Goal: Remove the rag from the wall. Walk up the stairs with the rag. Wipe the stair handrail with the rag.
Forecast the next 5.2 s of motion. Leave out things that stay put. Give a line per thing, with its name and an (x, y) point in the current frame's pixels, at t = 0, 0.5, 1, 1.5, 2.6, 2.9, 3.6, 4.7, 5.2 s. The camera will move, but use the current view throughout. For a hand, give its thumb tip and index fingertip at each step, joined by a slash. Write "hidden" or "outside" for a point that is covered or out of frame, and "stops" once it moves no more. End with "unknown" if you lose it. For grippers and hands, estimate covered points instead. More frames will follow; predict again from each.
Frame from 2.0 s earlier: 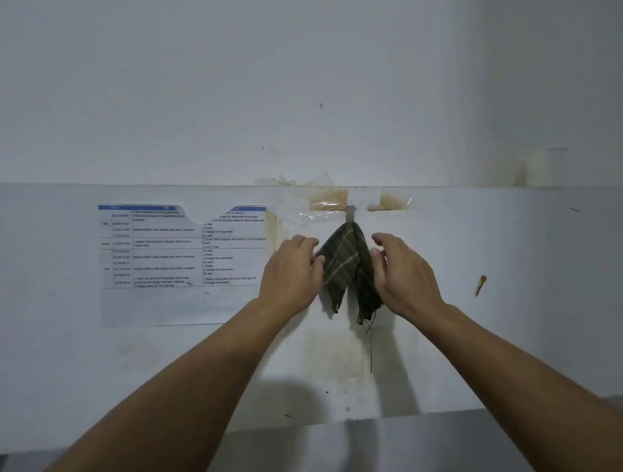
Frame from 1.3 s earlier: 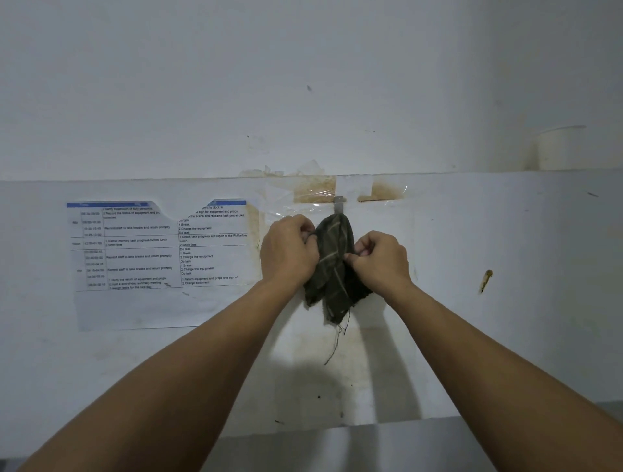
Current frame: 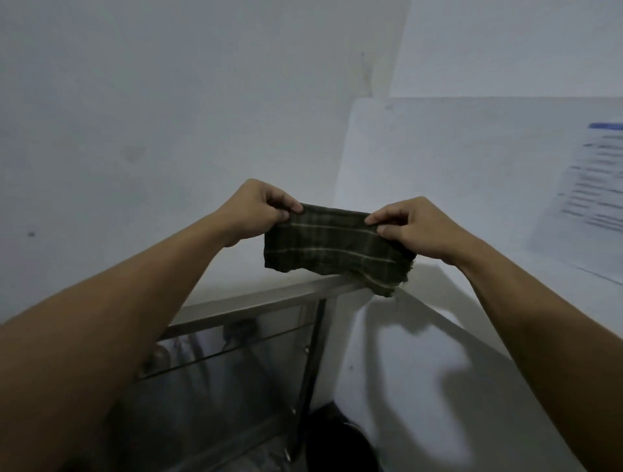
green plaid rag: (336, 245) (32, 266) outside hidden hidden hidden hidden hidden hidden
left hand: (288, 214)/(302, 212) outside unknown
right hand: (381, 230)/(366, 222) (104, 232)/(70, 232) outside unknown

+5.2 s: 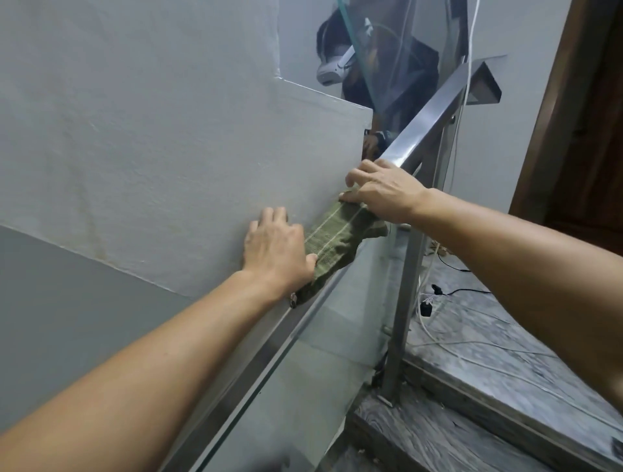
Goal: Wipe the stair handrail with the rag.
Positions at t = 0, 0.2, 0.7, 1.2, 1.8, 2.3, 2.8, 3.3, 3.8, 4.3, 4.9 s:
green plaid rag: (333, 238) (339, 234) (319, 259) (235, 364) outside outside hidden hidden hidden hidden hidden
left hand: (317, 250)/(295, 238) (328, 243)/(317, 230) (313, 288)/(290, 250) (224, 409)/(193, 355) outside outside unknown
right hand: (360, 206)/(338, 195) (366, 218)/(340, 194) (342, 248)/(320, 223) (268, 347)/(239, 311) outside outside unknown

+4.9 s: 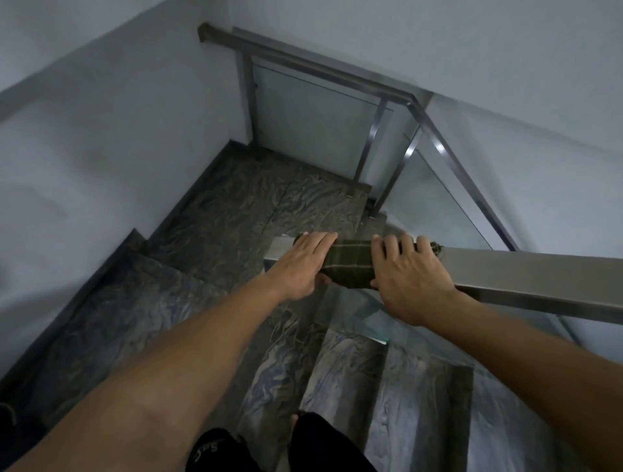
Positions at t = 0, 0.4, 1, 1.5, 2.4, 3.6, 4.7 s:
green plaid rag: (349, 263) (311, 258) (294, 252) (291, 252) (277, 256) (273, 262) (287, 247)
left hand: (328, 278)/(334, 230) (297, 272)/(302, 230) (269, 267)/(294, 228) (266, 260)/(292, 232) (272, 260)/(289, 237) (272, 249)/(286, 258) (296, 246)/(310, 256)
right hand: (372, 277)/(381, 236) (318, 272)/(332, 236) (311, 270)/(320, 236) (300, 268)/(314, 237) (270, 276)/(293, 247) (267, 269)/(271, 288) (267, 230)/(279, 247)

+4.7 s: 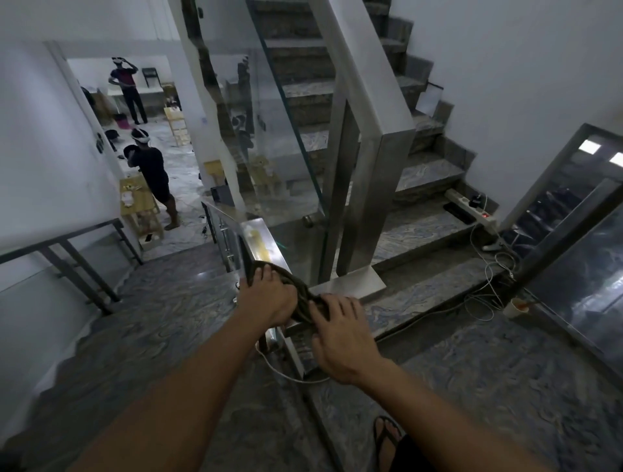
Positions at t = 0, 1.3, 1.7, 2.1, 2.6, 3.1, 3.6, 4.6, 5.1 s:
green plaid rag: (301, 295) (273, 248) (266, 255) (284, 284) (335, 299) (361, 296) (428, 282) outside outside
left hand: (290, 282)/(277, 274) (269, 235)/(270, 217) (255, 242)/(244, 223) (271, 273)/(259, 249) (321, 312)/(296, 284) (333, 339)/(329, 308) (388, 298)/(389, 291) outside outside
right hand: (310, 335)/(310, 305) (254, 299)/(268, 257) (254, 302)/(267, 260) (291, 327)/(291, 293) (371, 297)/(360, 295) (388, 295)/(375, 288) (455, 289)/(450, 283) outside outside

